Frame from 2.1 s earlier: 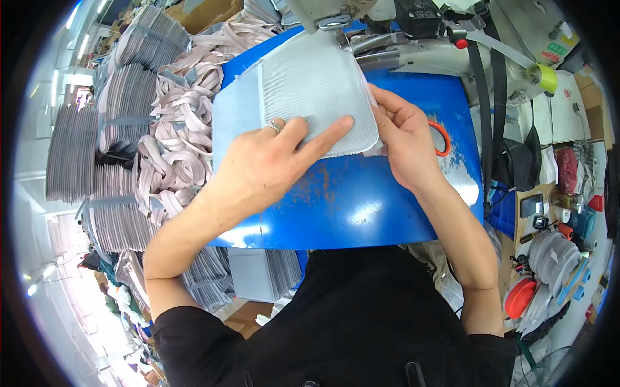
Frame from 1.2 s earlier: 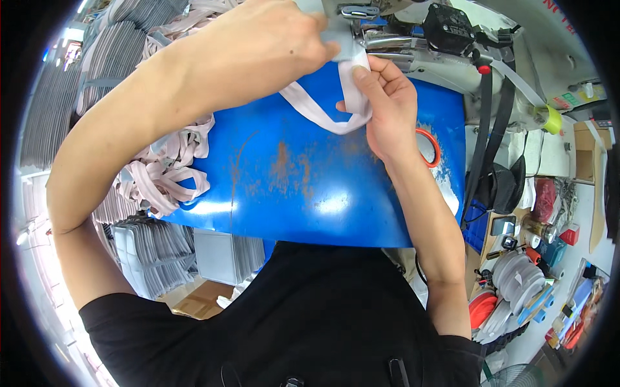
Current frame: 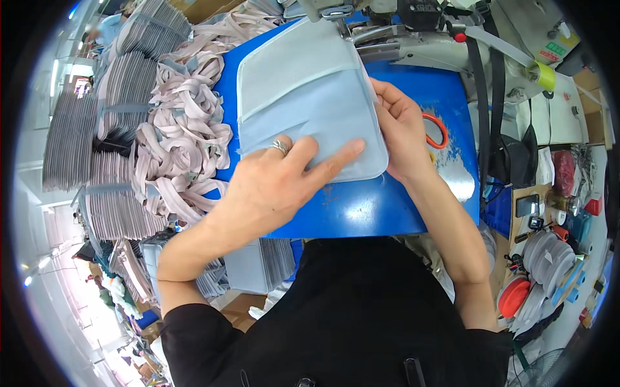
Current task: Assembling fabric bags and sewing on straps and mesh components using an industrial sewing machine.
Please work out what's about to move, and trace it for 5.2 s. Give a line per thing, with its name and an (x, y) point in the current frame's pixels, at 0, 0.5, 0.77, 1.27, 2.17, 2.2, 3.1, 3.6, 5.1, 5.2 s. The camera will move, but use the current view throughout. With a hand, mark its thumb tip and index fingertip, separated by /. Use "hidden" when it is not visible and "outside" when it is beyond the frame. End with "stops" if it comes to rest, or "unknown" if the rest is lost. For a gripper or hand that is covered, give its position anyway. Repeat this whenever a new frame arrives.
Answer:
grey-blue bag panel with mesh pocket and pink back: (310, 102) (310, 57) (314, 38) (282, 44) (311, 81) (310, 78) (305, 92) (288, 66) (275, 93) (281, 98)
pink fabric strap: (374, 97) (331, 131) (327, 114) (343, 131) (357, 109) (355, 110) (374, 107) (363, 75) (351, 56) (352, 57)
left hand: (310, 175)/(357, 143) (283, 96)/(344, 75) (287, 55)/(329, 43) (310, 69)/(330, 49) (324, 134)/(343, 96) (316, 130)/(336, 94) (354, 137)/(371, 118) (346, 99)/(364, 81) (322, 62)/(335, 44) (323, 64)/(337, 45)
right hand: (367, 96)/(354, 83) (358, 81)/(349, 65) (354, 66)/(348, 56) (355, 64)/(350, 55) (368, 132)/(365, 103) (366, 139)/(362, 114) (374, 128)/(370, 105) (356, 85)/(351, 74) (351, 57)/(348, 58) (352, 59)/(350, 57)

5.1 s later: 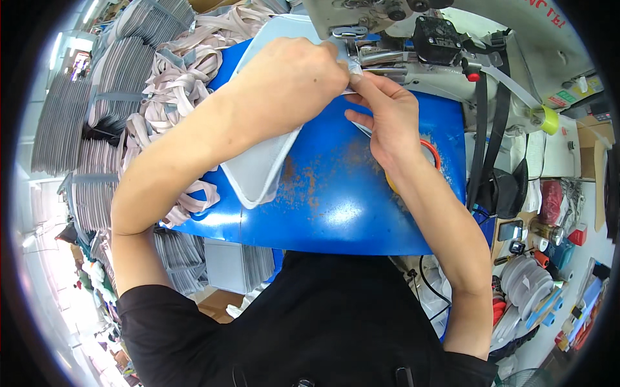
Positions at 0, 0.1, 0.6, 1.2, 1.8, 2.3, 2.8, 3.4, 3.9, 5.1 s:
grey-blue bag panel with mesh pocket and pink back: (271, 106) (278, 112) (294, 119) (319, 141) (306, 138) (302, 131) (305, 138) (298, 120) (279, 84) (240, 133)
left hand: (324, 80)/(341, 61) (325, 82)/(342, 62) (349, 92)/(353, 78) (268, 115)/(258, 88) (247, 129)/(228, 98) (239, 126)/(238, 92) (238, 125)/(243, 95) (243, 109)/(232, 75) (241, 64)/(230, 38) (223, 161)/(210, 146)
right hand: (354, 77)/(351, 76) (355, 78)/(353, 75) (358, 77)/(354, 73) (349, 106)/(345, 81) (364, 92)/(348, 75) (473, 74)/(454, 74) (354, 102)/(350, 78) (363, 110)/(351, 86) (370, 94)/(357, 77) (502, 140)/(515, 125)

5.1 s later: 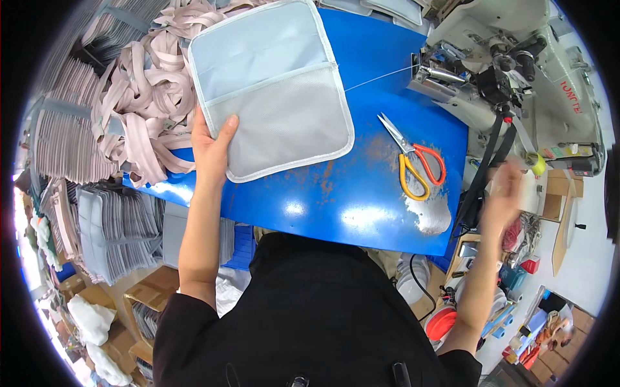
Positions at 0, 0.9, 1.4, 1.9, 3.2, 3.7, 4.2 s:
grey-blue bag panel with mesh pocket and pink back: (271, 92) (322, 98) (333, 93) (333, 93) (350, 117) (362, 107) (362, 73)
scissors with red and yellow handles: (412, 157) (424, 175) (440, 153) (428, 143) hidden hidden (415, 170)
left hand: (235, 118)/(220, 98) (290, 99)/(272, 64) (419, 75)/(414, 67) (416, 81)/(413, 71) (280, 62)/(264, 21) (288, 43)/(272, 10) (295, 50)/(274, 9)
right hand: (497, 169)/(507, 160) (422, 192)/(427, 163) (457, 164)/(435, 131) (442, 146)/(428, 125) (420, 103)/(401, 100) (426, 108)/(409, 96) (421, 114)/(408, 96)

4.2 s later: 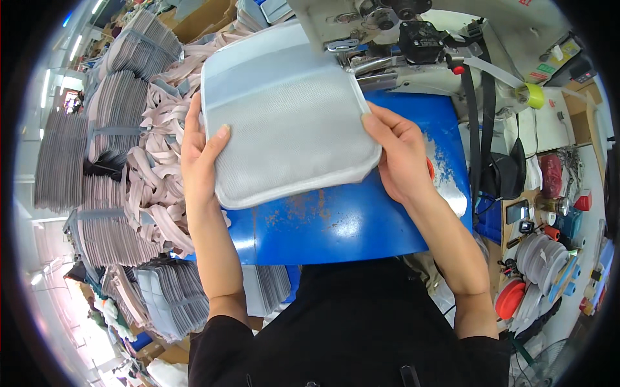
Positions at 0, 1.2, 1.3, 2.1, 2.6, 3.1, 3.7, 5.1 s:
grey-blue bag panel with mesh pocket and pink back: (286, 116) (280, 98) (272, 84) (266, 58) (209, 140) (212, 149) (294, 179) (285, 219)
scissors with red and yellow handles: (429, 169) (429, 169) (429, 169) (429, 169) (429, 169) (381, 184) (408, 181) (427, 168)
left hand: (229, 127)/(206, 95) (223, 111)/(213, 83) (221, 97)/(213, 71) (219, 67)/(227, 58) (196, 176)/(191, 166) (193, 186)/(188, 173) (271, 264)/(274, 225) (215, 271)/(216, 268)
right hand: (367, 117)/(353, 105) (360, 117)/(372, 144) (356, 99)/(364, 125) unknown

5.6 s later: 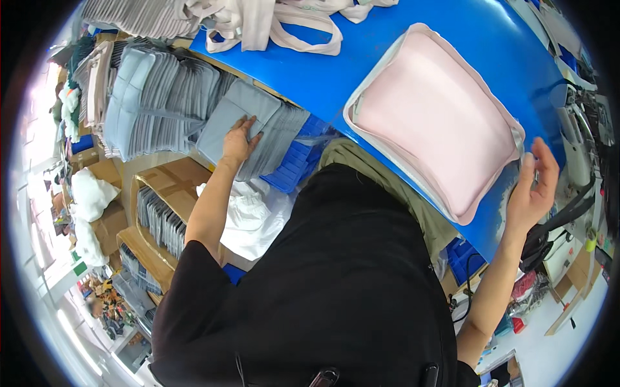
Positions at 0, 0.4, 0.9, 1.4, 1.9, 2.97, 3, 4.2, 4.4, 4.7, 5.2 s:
grey-blue bag panel with mesh pocket and pink back: (434, 121) (434, 121) (434, 121) (465, 80) (471, 72) (520, 156) (522, 157) hidden hidden hidden hidden
plain grey-blue fabric panel: (237, 121) (206, 160) (422, 188) (446, 157) (448, 133) (461, 181) (460, 178) (495, 92) (496, 89) (500, 85) (560, 88)
left hand: (257, 135)/(253, 116) (192, 181)/(207, 149) (426, 65)/(416, 46) (423, 50)/(411, 46) (436, 40)/(432, 33) (499, 136)/(498, 113) (500, 134)/(499, 111) (568, 69)/(564, 60) (571, 70)/(569, 62) (570, 66)/(571, 61) (540, 153)/(567, 151)
right hand: (531, 158)/(541, 143) (451, 153)/(426, 134) (494, 184)/(486, 160) (485, 138)/(483, 147) (496, 114)/(496, 111) (523, 200)/(535, 210) (524, 199)/(536, 209) (564, 132)/(551, 125) (568, 128)/(555, 121) (571, 131)/(558, 122) (567, 126)/(558, 118)

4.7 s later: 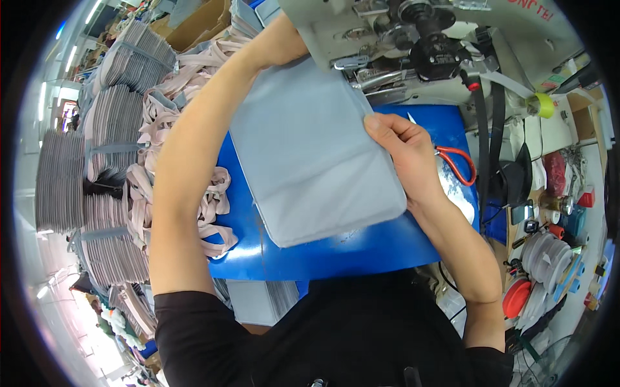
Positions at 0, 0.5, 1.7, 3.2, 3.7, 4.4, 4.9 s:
grey-blue bag panel with mesh pocket and pink back: hidden hidden (287, 165) (326, 137) (302, 161) (298, 152) (304, 156)
plain grey-blue fabric panel: (315, 155) (317, 117) (301, 108) (289, 94) (318, 89) (317, 89) (305, 78)
left hand: (335, 40)/(332, 30) (366, 179)/(368, 157) (362, 159)/(352, 133) (347, 155)/(344, 127) (285, 145)/(316, 114) (269, 120)/(321, 80) (265, 103)/(321, 91)
right hand: (370, 118)/(361, 123) (368, 113)/(362, 116) (354, 94)/(350, 95) (352, 119)/(344, 107) (349, 123)/(338, 111) (345, 120)/(341, 110) (352, 114)/(345, 101)

